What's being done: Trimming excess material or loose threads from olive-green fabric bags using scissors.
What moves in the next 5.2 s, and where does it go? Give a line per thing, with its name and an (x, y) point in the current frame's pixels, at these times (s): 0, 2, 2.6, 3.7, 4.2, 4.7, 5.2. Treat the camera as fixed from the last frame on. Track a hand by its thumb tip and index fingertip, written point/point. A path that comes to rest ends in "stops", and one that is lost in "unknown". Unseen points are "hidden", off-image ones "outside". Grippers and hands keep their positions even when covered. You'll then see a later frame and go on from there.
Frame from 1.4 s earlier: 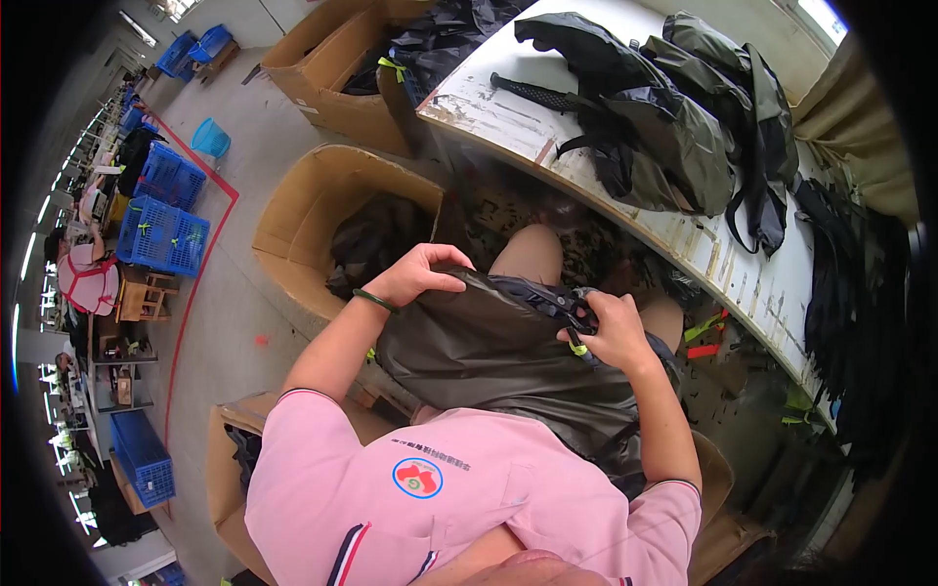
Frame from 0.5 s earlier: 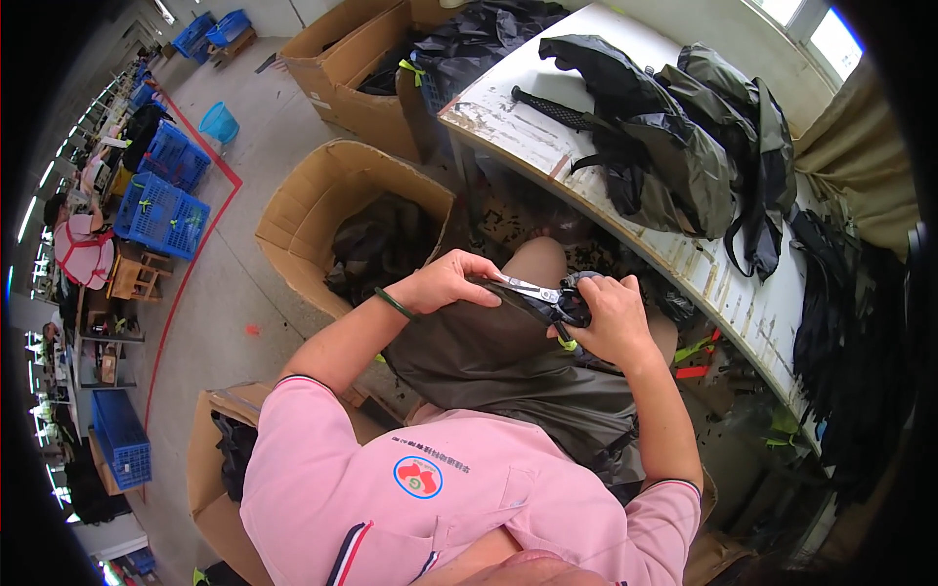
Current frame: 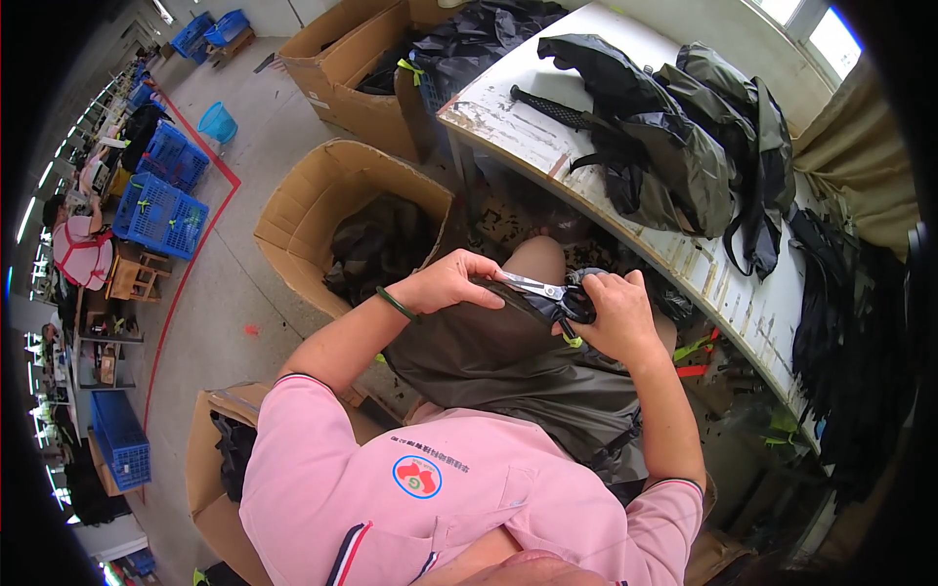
black-handled scissors: (557, 294) (648, 471) (654, 477) (697, 428) (705, 407) (696, 411) (674, 386)
olive-green fabric bag: (506, 366) (562, 365) (589, 390) (595, 403) (589, 401) (577, 389) (572, 388)
left hand: (500, 306)/(510, 294) (518, 274)/(524, 251) (661, 383)/(675, 375) (648, 403)/(669, 399) (657, 412)/(675, 404) (613, 356)/(614, 350) (613, 356)/(617, 357)
right hand: (560, 326)/(589, 298) (625, 473)/(630, 479) (635, 478)/(654, 481) (685, 451)/(710, 446) (684, 421)/(703, 418) (679, 420)/(689, 419) (673, 415)/(699, 400)

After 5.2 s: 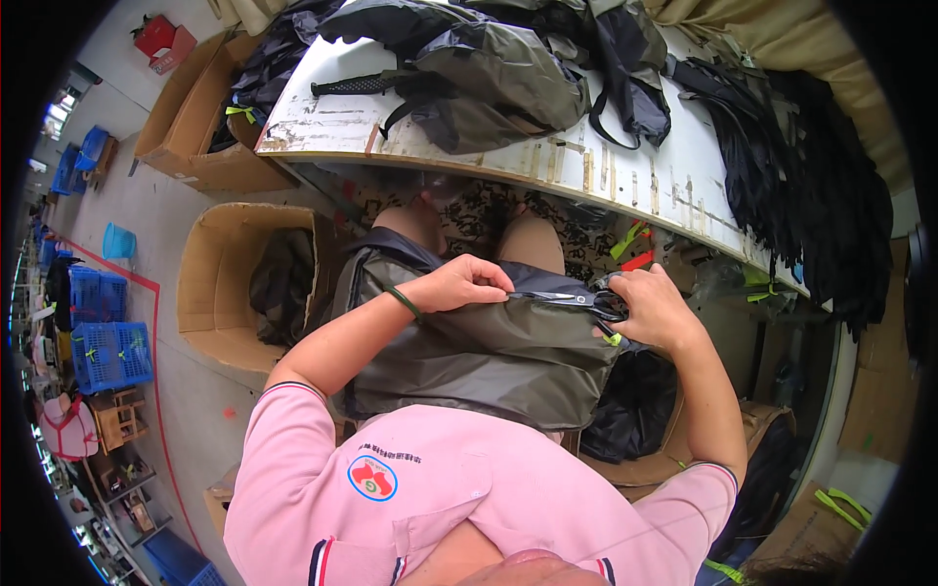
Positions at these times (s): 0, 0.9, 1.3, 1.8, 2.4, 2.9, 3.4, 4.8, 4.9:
black-handled scissors: (589, 302) (578, 298) (571, 301) (580, 299) (605, 292) (578, 259) (415, 268) stops
olive-green fabric bag: (476, 349) (474, 350) (472, 352) (477, 346) (465, 331) (446, 333) (413, 352) stops
left hand: (505, 299)/(511, 297) (506, 297)/(513, 296) (503, 310)/(510, 302) (483, 298)/(487, 285) (387, 271)/(386, 253) (371, 266)/(363, 263) (359, 279)/(361, 271) stops
right hand: (601, 333)/(626, 305) (592, 329)/(612, 302) (584, 329)/(604, 300) (595, 321)/(609, 305) (619, 312)/(628, 300) (565, 287)/(591, 270) (428, 300)/(445, 262) (425, 307)/(449, 275) (428, 308)/(452, 277)

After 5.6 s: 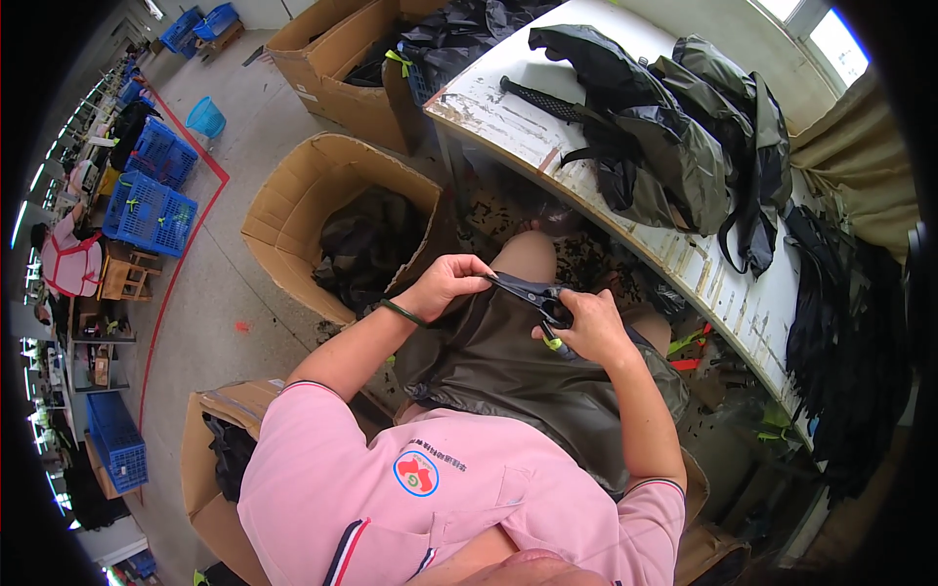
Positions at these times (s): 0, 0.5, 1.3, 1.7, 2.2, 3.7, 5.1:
black-handled scissors: (542, 299) (540, 298) (719, 222) (773, 164) hidden (647, 330) (569, 307)
olive-green fabric bag: (520, 374) (522, 375) (439, 255) (355, 222) stops
olive-green fabric bag: (657, 129) (657, 129) (657, 129) (687, 123) (891, 302) (509, 348) (506, 361)
left hand: (487, 285)/(493, 278) (487, 285)/(494, 279) (269, 187)/(272, 186) (313, 175)/(305, 148) (737, 319)/(785, 253) (493, 265)/(493, 255) (499, 297)/(501, 282)
right hand: (535, 337)/(571, 319) (538, 331)/(573, 315) (698, 212)/(719, 225) (764, 163)/(778, 167) unknown

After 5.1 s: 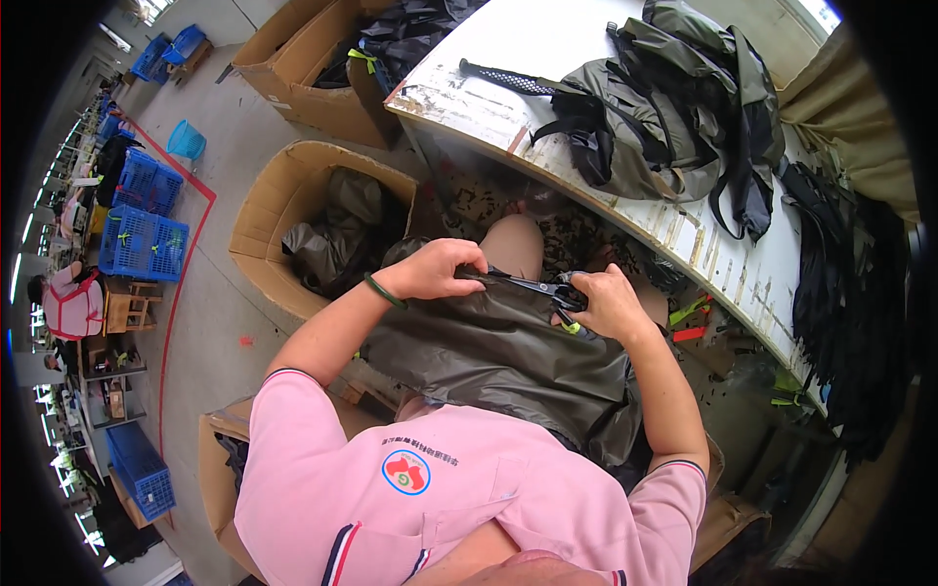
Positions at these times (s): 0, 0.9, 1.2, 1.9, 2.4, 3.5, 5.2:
black-handled scissors: (554, 292) (549, 290) (570, 308) (542, 287) (544, 294) (540, 283) hidden
left hand: (479, 290)/(479, 274) (478, 291)/(488, 255) (433, 259)/(437, 244) (423, 268)/(434, 246) (422, 270)/(433, 249) (428, 273)/(441, 251) (502, 247)/(498, 224)
right hand: (560, 322)/(587, 300) (561, 317)/(580, 302) (573, 324)/(582, 311) (539, 317)/(567, 298) stops

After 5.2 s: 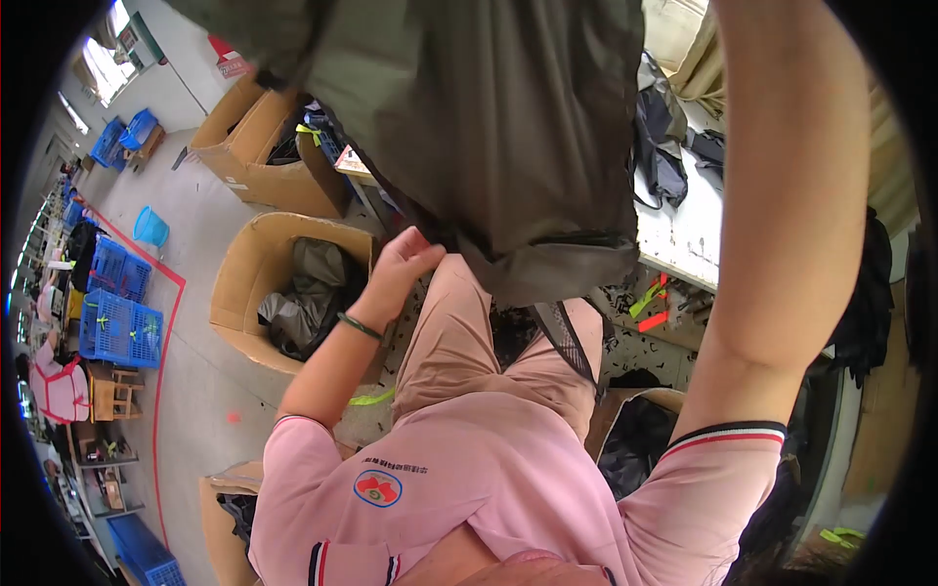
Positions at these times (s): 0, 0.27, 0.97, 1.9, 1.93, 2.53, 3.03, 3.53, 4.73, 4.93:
black-handled scissors: hidden hidden (610, 428) (653, 354) (652, 354) (647, 355) (659, 369) (661, 341) (623, 334) (622, 335)
olive-green fabric bag: hidden (498, 123) (501, 348) (546, 366) (545, 367) (546, 368) (542, 370) (542, 365) (522, 367) (521, 368)
left hand: (446, 256)/(439, 241) (265, 154)/(268, 159) (456, 263)/(460, 242) (589, 336)/(611, 322) (589, 336)/(611, 322) (583, 349)/(609, 334) (586, 351)/(611, 339) (583, 331)/(594, 313) (555, 336)/(559, 329) (554, 336)/(558, 330)

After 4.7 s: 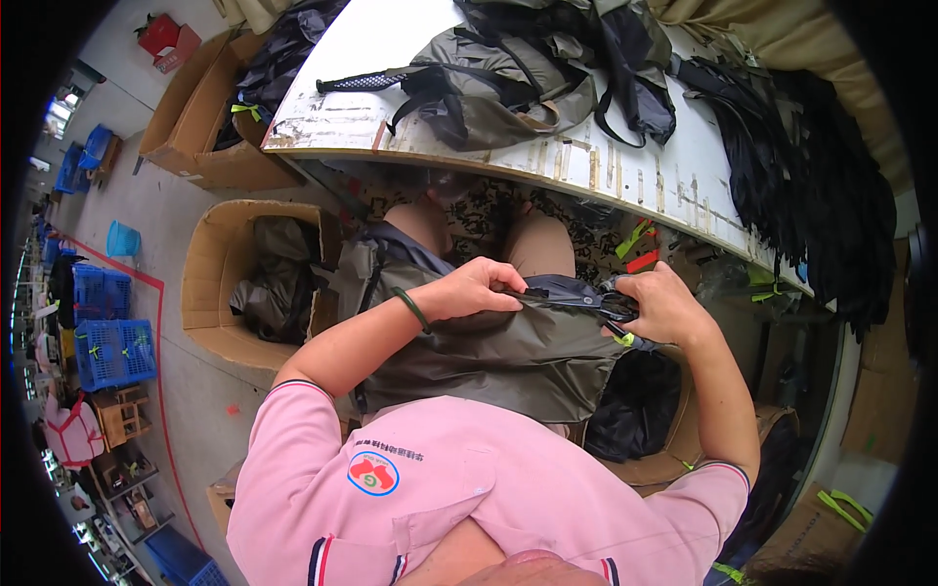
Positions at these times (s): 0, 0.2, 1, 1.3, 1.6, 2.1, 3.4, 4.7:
black-handled scissors: (601, 305) (599, 306) (590, 302) (587, 302) (614, 303) (606, 272) (478, 203) hidden
olive-green fabric bag: (484, 349) (481, 350) (483, 347) (482, 347) (468, 336) (441, 329) (268, 336) (182, 337)
olive-green fabric bag: (498, 91) (498, 91) (498, 91) (498, 91) (498, 91) (498, 91) (498, 91) (709, 161)
left hand: (519, 311)/(524, 302) (518, 311)/(523, 302) (518, 313)/(523, 307) (520, 313)/(525, 307) (448, 275)/(444, 259) (385, 256)/(379, 249) (294, 268)/(294, 262) (544, 177)/(544, 146)
right hand: (612, 335)/(633, 308) (612, 337)/(631, 310) (607, 324)/(626, 304) (605, 324)/(623, 307) (633, 326)/(642, 311) (603, 300)/(627, 283) (475, 234)/(505, 217) unknown

